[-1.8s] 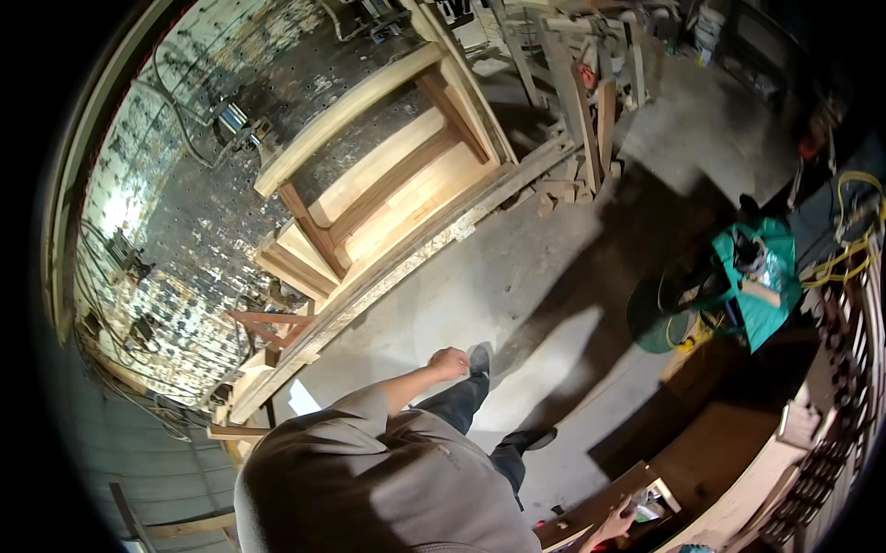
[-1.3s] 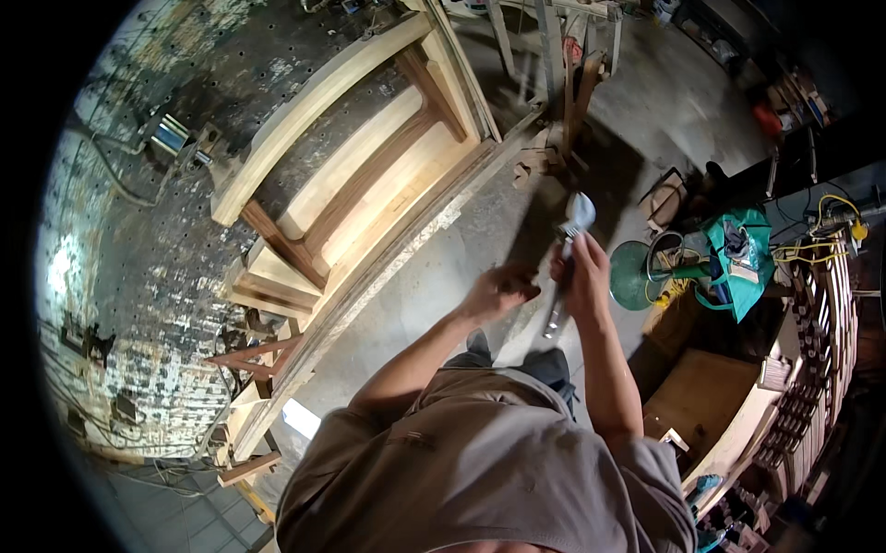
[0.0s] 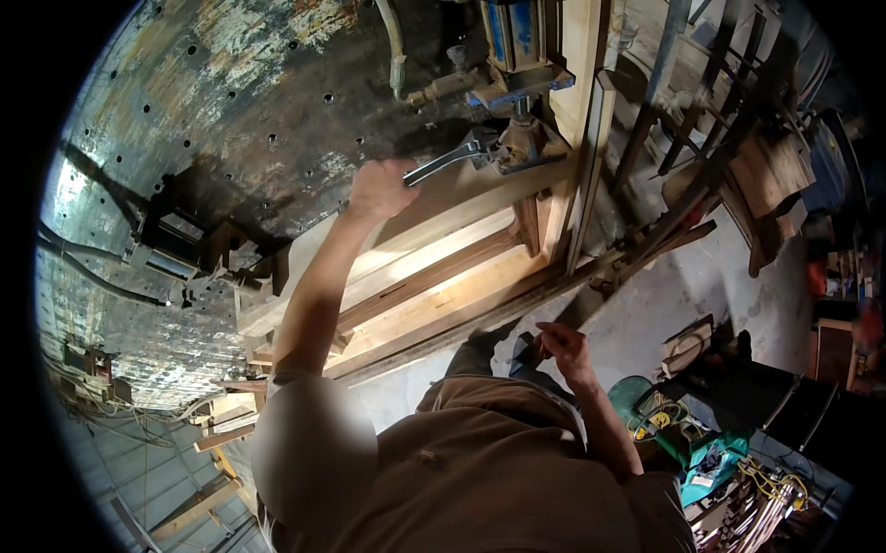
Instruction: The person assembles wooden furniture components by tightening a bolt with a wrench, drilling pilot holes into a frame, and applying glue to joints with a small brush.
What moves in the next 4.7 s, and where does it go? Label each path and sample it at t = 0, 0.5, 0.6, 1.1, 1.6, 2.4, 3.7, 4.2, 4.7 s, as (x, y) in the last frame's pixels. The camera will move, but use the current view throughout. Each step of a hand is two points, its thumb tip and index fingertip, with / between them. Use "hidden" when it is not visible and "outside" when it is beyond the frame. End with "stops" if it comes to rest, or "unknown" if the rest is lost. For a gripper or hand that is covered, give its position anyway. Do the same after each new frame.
silver adjustable wrench: (438, 163) (447, 176) (461, 195) (493, 248) (486, 254) (435, 170) (458, 173) (449, 179) (441, 174)
left hand: (413, 185)/(415, 169) (424, 196)/(419, 189) (435, 217)/(425, 215) (482, 302)/(469, 290) (475, 308)/(463, 300) (407, 202)/(409, 187) (411, 184)/(414, 195) (424, 188)/(411, 202) (412, 178)/(400, 202)
right hand: (545, 334)/(538, 324) (523, 292)/(518, 284) (522, 256)/(516, 247) (508, 206)/(496, 209) (504, 211)/(483, 214) (520, 273)/(522, 253) (437, 174)/(424, 171) (504, 196)/(496, 203) (505, 191)/(504, 193)

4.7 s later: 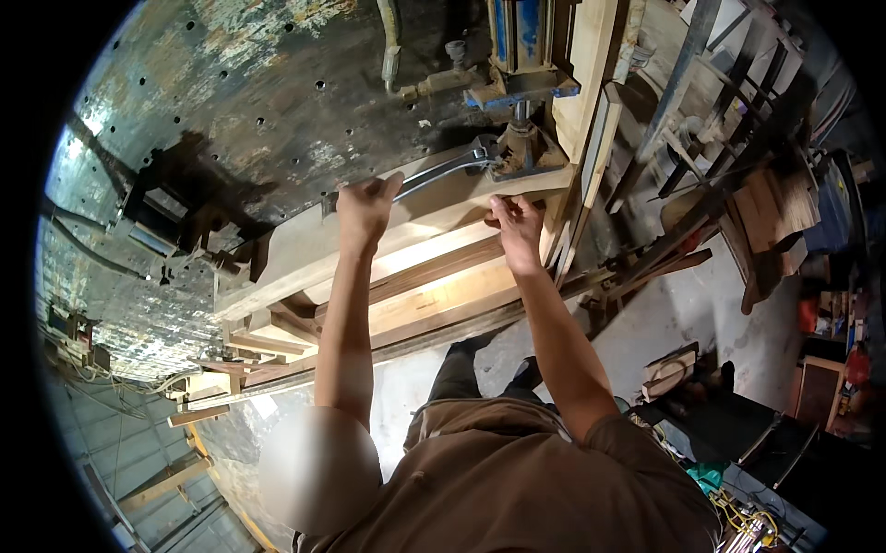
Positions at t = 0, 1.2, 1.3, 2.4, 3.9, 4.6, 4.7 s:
silver adjustable wrench: (429, 174) (434, 188) (434, 189) (429, 185) (402, 202) (432, 230) (426, 234)
left hand: (398, 176)/(384, 200) (413, 211)/(403, 205) (412, 213)/(402, 207) (412, 208)/(400, 201) (383, 229)/(375, 221) (385, 259)/(395, 263) (381, 270)/(393, 273)
right hand: (495, 199)/(494, 201) (493, 207)/(496, 211) (493, 207)/(496, 211) (508, 235)/(507, 243) (533, 271)/(532, 279) (415, 238)/(407, 235) (407, 249)/(401, 243)

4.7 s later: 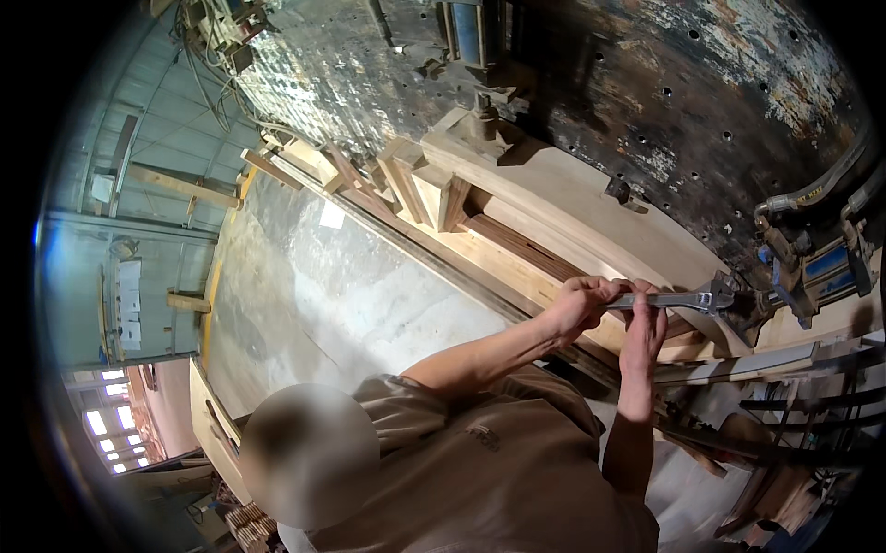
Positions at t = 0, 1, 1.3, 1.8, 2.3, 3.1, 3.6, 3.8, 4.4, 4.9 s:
silver adjustable wrench: (666, 300) (531, 165) (532, 168) (530, 160) (536, 155) (551, 174) (560, 173) (555, 177) (595, 219) (569, 322)
left hand: (613, 282)/(619, 295) (471, 151)/(460, 108) (473, 150)/(472, 114) (476, 150)/(476, 113) (475, 150)/(478, 112) (475, 151)/(478, 114) (474, 156)/(474, 117) (475, 153)/(475, 116) (411, 131)/(407, 123) (423, 286)/(430, 280)
right hand: (644, 292)/(639, 280) (557, 199)/(542, 168) (555, 197)/(539, 167) (551, 190)/(536, 164) (521, 148)/(546, 169) (550, 190)/(563, 179) (582, 183)/(590, 183) (574, 186)/(581, 183) (599, 244)/(613, 254) (555, 345)/(565, 357)

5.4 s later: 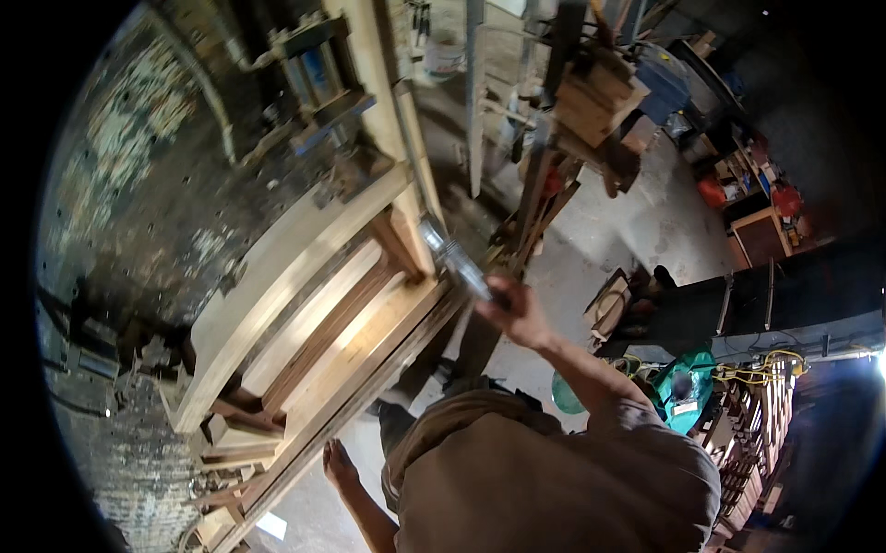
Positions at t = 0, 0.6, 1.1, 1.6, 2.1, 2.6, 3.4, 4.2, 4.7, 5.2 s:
left hand: (332, 445)/(328, 439) (341, 450)/(337, 444) (357, 463)/(353, 454) (375, 461)/(357, 446) outside outside outside unknown
right hand: (479, 303)/(481, 292) (631, 132)/(638, 131) (610, 148)/(623, 135) (395, 472)/(377, 464) outside outside outside unknown

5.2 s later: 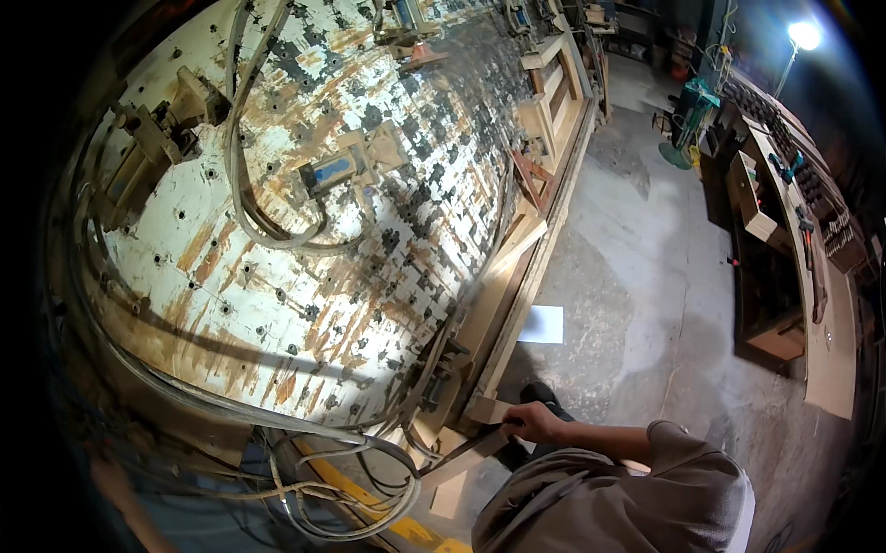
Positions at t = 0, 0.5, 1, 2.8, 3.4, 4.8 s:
left hand: (96, 442)/(88, 436) (99, 441)/(99, 440) (105, 442)/(99, 434) (319, 427)/(310, 419) (621, 247)/(624, 242) (630, 96)/(630, 98)
right hand: (507, 428)/(506, 421) (513, 423)/(513, 416) (513, 423)/(515, 417) (545, 372)/(540, 365) (642, 241)/(638, 230) (681, 107)/(682, 108)

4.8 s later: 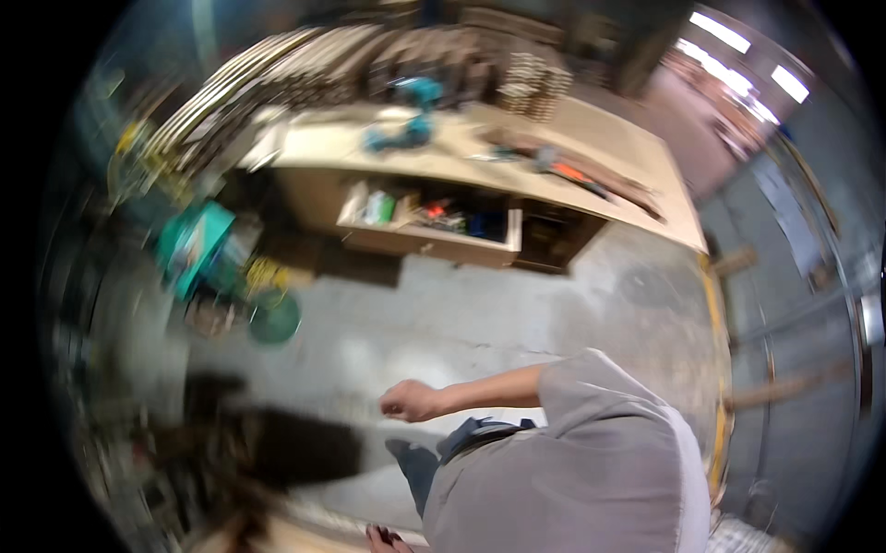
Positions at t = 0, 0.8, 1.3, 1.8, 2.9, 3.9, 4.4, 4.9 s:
teal and red cordless drill: (392, 138) (392, 138) (392, 138) (409, 127) (374, 356) (668, 387) (739, 436) (765, 474)
wooden drawer with tools: (432, 223) (418, 224) (434, 202) (423, 176) hidden hidden hidden hidden
left hand: (375, 526)/(372, 520) (339, 363)/(340, 363) (357, 304)/(357, 308) (403, 312)/(402, 313) (449, 426)/(437, 424) (714, 378)/(707, 383) (775, 420)/(768, 426) (805, 465)/(808, 466)
right hand: (390, 414)/(390, 409) (446, 240)/(444, 244) (461, 213)/(458, 216) (401, 173)/(398, 171) (392, 337)/(393, 353) (671, 369)/(675, 376) (745, 425)/(745, 427) (773, 460)/(772, 467)

